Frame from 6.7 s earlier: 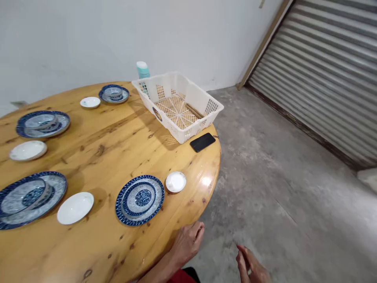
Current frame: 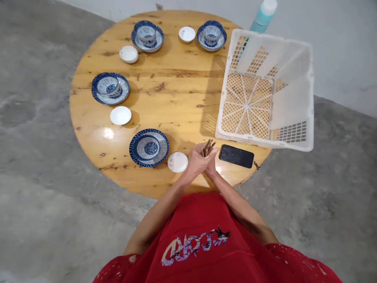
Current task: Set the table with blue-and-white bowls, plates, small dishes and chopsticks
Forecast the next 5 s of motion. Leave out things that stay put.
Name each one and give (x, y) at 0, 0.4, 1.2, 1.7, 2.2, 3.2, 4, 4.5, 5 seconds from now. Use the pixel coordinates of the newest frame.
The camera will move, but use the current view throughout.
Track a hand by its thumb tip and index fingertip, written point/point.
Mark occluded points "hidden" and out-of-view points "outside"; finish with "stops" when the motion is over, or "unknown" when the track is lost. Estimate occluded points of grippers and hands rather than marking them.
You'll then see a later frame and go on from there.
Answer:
bundle of wooden chopsticks: (207, 150) (198, 156) (194, 160) (186, 155) (181, 129) (193, 146) (186, 159) (180, 162) (169, 162)
pair of wooden chopsticks: hidden hidden hidden (204, 151) (212, 140) (207, 154) (203, 172) (193, 181) (137, 202)
left hand: (217, 151)/(211, 154) (205, 155)/(207, 159) (200, 155)/(204, 157) (195, 151)/(199, 152) (197, 138)/(197, 137) (209, 154)/(207, 152) (200, 158)/(196, 159) (193, 161)/(190, 163) unknown
right hand: (198, 151)/(198, 152) (190, 171)/(198, 172) (199, 167)/(196, 168) (206, 165)/(203, 164) (209, 156)/(206, 156) (205, 161)/(204, 165) (199, 184)/(203, 188) (190, 190)/(197, 195) (146, 205)/(157, 208)

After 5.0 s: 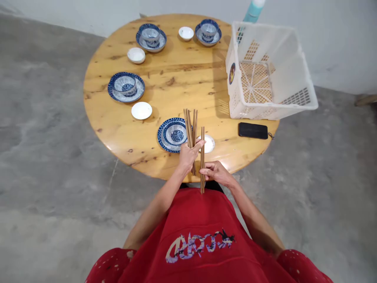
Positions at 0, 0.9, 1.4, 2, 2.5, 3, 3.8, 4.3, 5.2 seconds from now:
bundle of wooden chopsticks: (208, 135) (191, 139) (182, 140) (142, 170) (139, 175) (136, 177) (159, 181) (174, 192) (173, 210)
pair of wooden chopsticks: (203, 160) (201, 152) (209, 152) (207, 148) stops
pair of wooden chopsticks: hidden hidden hidden hidden hidden hidden hidden (183, 187) (188, 204)
right hand: (200, 172)/(206, 177) (203, 164)/(204, 164) (208, 155)/(208, 159) unknown

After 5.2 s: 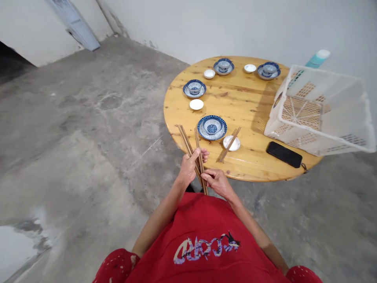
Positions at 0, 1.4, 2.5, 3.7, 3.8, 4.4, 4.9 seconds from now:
bundle of wooden chopsticks: (191, 156) (130, 117) (171, 87) (172, 65) stops
pair of wooden chopsticks: (201, 161) (146, 122) (178, 97) (194, 102) stops
left hand: (201, 148)/(205, 152) (137, 116)/(143, 120) (176, 87)/(179, 94) (175, 67)/(176, 72) stops
right hand: (202, 174)/(208, 183) (147, 132)/(152, 134) (173, 104)/(173, 107) (192, 104)/(192, 109) stops

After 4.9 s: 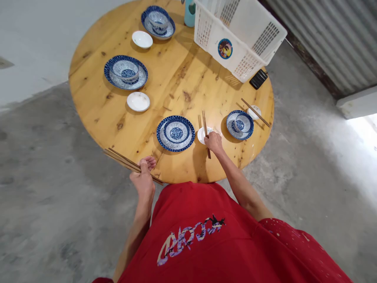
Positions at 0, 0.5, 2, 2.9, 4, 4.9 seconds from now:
bundle of wooden chopsticks: (133, 166) (133, 168) (159, 160) (173, 173) (146, 198) (82, 207)
pair of wooden chopsticks: hidden hidden hidden hidden (171, 194) (118, 195)
left hand: (144, 159)/(150, 159) (144, 161)/(151, 160) (169, 154)/(176, 157) (176, 160)/(186, 159) (162, 186)/(168, 182) (93, 192)/(115, 186)
right hand: (207, 138)/(207, 139) (206, 139)/(206, 140) (170, 177)/(171, 177) (182, 186)/(183, 185) (181, 206)/(188, 206) (131, 203)/(139, 210)

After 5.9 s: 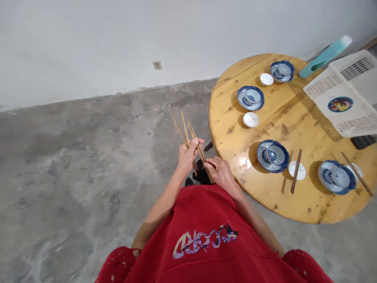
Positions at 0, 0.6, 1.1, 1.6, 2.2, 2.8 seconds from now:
bundle of wooden chopsticks: (186, 142) (207, 101) (237, 95) (246, 88) (233, 77) (232, 78)
pair of wooden chopsticks: (200, 150) (211, 113) (234, 112) (244, 109) (252, 112) (246, 115)
left hand: (199, 139)/(203, 142) (218, 101)/(218, 109) (246, 96)/(244, 104) (253, 90)/(248, 95) (239, 79)/(236, 87) (236, 81)/(235, 88)
right hand: (206, 163)/(204, 168) (214, 125)/(212, 129) (230, 119)/(228, 122) (236, 110)/(231, 112) (245, 112)/(242, 114) (241, 116)/(239, 116)

